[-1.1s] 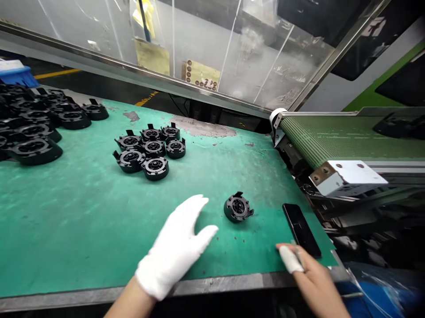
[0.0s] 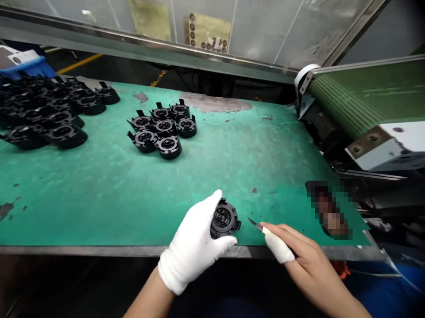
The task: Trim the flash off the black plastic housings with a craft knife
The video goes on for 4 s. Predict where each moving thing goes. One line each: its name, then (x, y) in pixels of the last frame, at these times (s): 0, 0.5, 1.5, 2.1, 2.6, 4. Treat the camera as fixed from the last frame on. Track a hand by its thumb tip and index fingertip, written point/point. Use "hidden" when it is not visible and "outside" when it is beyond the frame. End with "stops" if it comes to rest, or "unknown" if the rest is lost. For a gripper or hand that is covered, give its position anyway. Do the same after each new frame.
round black plastic housing: (224, 219) (225, 220) hidden (222, 214) (211, 211) (211, 221)
slim metal craft knife: (264, 231) (257, 229) (266, 226) (251, 215) (259, 214) (226, 225)
right hand: (279, 247)/(261, 230) (277, 238)/(260, 219) (276, 234)/(262, 221) (263, 221)/(249, 212) (275, 220)/(260, 211) (242, 231)/(227, 222)

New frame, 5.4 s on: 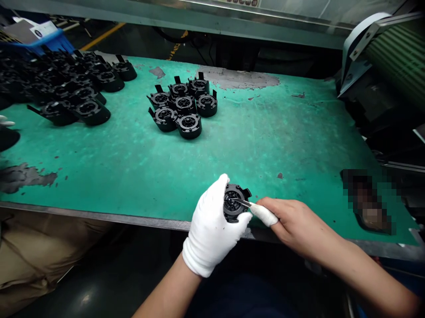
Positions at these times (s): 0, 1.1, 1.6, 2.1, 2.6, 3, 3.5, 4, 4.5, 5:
slim metal craft knife: (252, 206) (253, 205) (256, 207) (268, 205) (257, 205) (253, 203) stops
left hand: (244, 213)/(225, 177) (244, 211)/(228, 178) (244, 215)/(229, 177) (237, 218)/(231, 199) (252, 221)/(221, 177) (252, 218)/(230, 181) (254, 213)/(229, 180) (254, 212)/(229, 180) (250, 220)/(237, 178) (252, 217)/(229, 178)
right hand: (268, 217)/(257, 219) (267, 214)/(256, 215) (273, 215)/(260, 217) (280, 216)/(260, 205) (275, 212)/(254, 202) (273, 209)/(252, 199) (279, 217)/(255, 199) (270, 207)/(253, 199) (271, 212)/(255, 207) (274, 210)/(253, 203)

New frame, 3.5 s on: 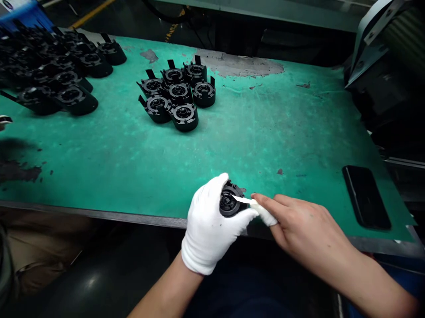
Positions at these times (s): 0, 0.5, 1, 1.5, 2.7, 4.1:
round black plastic housing: (230, 201) (230, 202) (227, 199) (227, 201) (228, 201) (240, 206)
slim metal craft knife: (251, 201) (250, 201) (252, 203) (249, 203) (249, 199) (263, 201)
left hand: (251, 211)/(225, 178) (251, 211)/(226, 178) (247, 219)/(234, 176) (249, 216)/(226, 176) (250, 218)/(228, 178) (254, 228)/(224, 185)
right hand: (277, 216)/(252, 196) (268, 206)/(251, 196) (269, 211)/(252, 205) (272, 209)/(250, 200) (268, 204)/(254, 205) (278, 210)/(258, 199)

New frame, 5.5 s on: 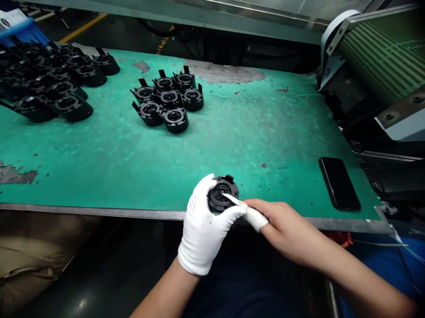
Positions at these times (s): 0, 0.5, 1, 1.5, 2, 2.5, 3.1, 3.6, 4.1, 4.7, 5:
round black plastic housing: (223, 194) (219, 191) (218, 191) (219, 190) (217, 192) (215, 192) (213, 184) (213, 184) (214, 182) (213, 193) (213, 192)
slim metal craft knife: (242, 205) (247, 188) (241, 199) (243, 200) (246, 205) (241, 198) (242, 191) (236, 185) (234, 182) (237, 205) (237, 203)
left hand: (239, 207)/(215, 182) (231, 225)/(204, 194) (232, 204)/(209, 173) (233, 205)/(209, 174) (233, 205)/(207, 178) (232, 201)/(207, 178) (222, 199)/(215, 163) (219, 197)/(219, 163) (222, 196)/(218, 165) (230, 207)/(203, 175) (230, 208)/(203, 176)
right hand: (255, 219)/(235, 212) (254, 197)/(234, 185) (252, 207)/(237, 200) (252, 212)/(236, 201) (253, 212)/(238, 203) (256, 205)/(244, 194) (255, 193)/(240, 188) (258, 186)/(237, 182) (250, 187)/(235, 181) (252, 214)/(231, 205) (256, 214)/(232, 205)

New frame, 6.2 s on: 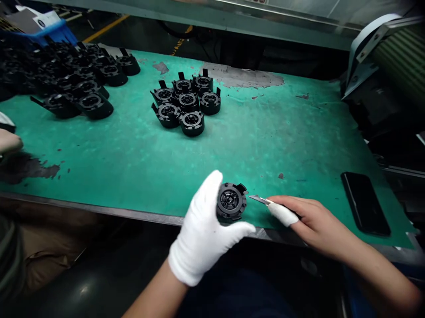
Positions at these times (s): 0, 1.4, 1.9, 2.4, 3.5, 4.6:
slim metal craft knife: (268, 202) (243, 195) (242, 193) (241, 194) (250, 206) (248, 207)
left hand: (248, 221)/(219, 173) (240, 212)/(220, 177) (242, 210)/(220, 179) (242, 207)/(220, 181) (237, 215)/(226, 181) (245, 220)/(239, 178)
right hand: (287, 214)/(266, 205) (261, 200)/(244, 190) (257, 202)/(243, 189) (255, 200)/(242, 187) (266, 216)/(248, 205) (267, 212)/(247, 208)

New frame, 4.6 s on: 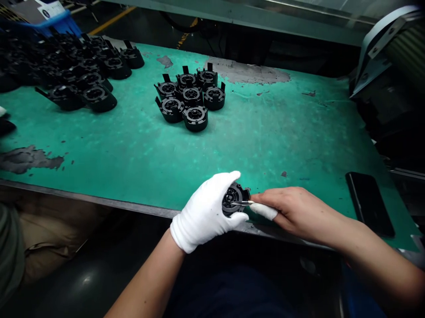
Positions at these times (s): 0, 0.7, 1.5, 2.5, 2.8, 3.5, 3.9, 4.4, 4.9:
round black plastic housing: (234, 199) (235, 199) (235, 198) (235, 198) (235, 198) (235, 199) (236, 198) (225, 205) (228, 202)
slim metal craft knife: (249, 203) (250, 202) (250, 202) (250, 202) (250, 203) (251, 206) (260, 203) (254, 210) (256, 211)
left hand: (246, 216)/(241, 174) (246, 215)/(243, 175) (247, 215)/(243, 176) (246, 215)/(242, 176) (246, 215)/(242, 176) (248, 215)/(243, 176) (248, 213)/(238, 173) (228, 220)/(210, 183) (239, 215)/(212, 181)
right hand: (269, 209)/(248, 205) (267, 208)/(249, 208) (272, 209)/(249, 205) (266, 208)/(254, 213) (271, 209)/(252, 209) (268, 210)/(256, 214) (251, 211)/(258, 216) (242, 220)/(242, 215) (257, 225)/(246, 217)

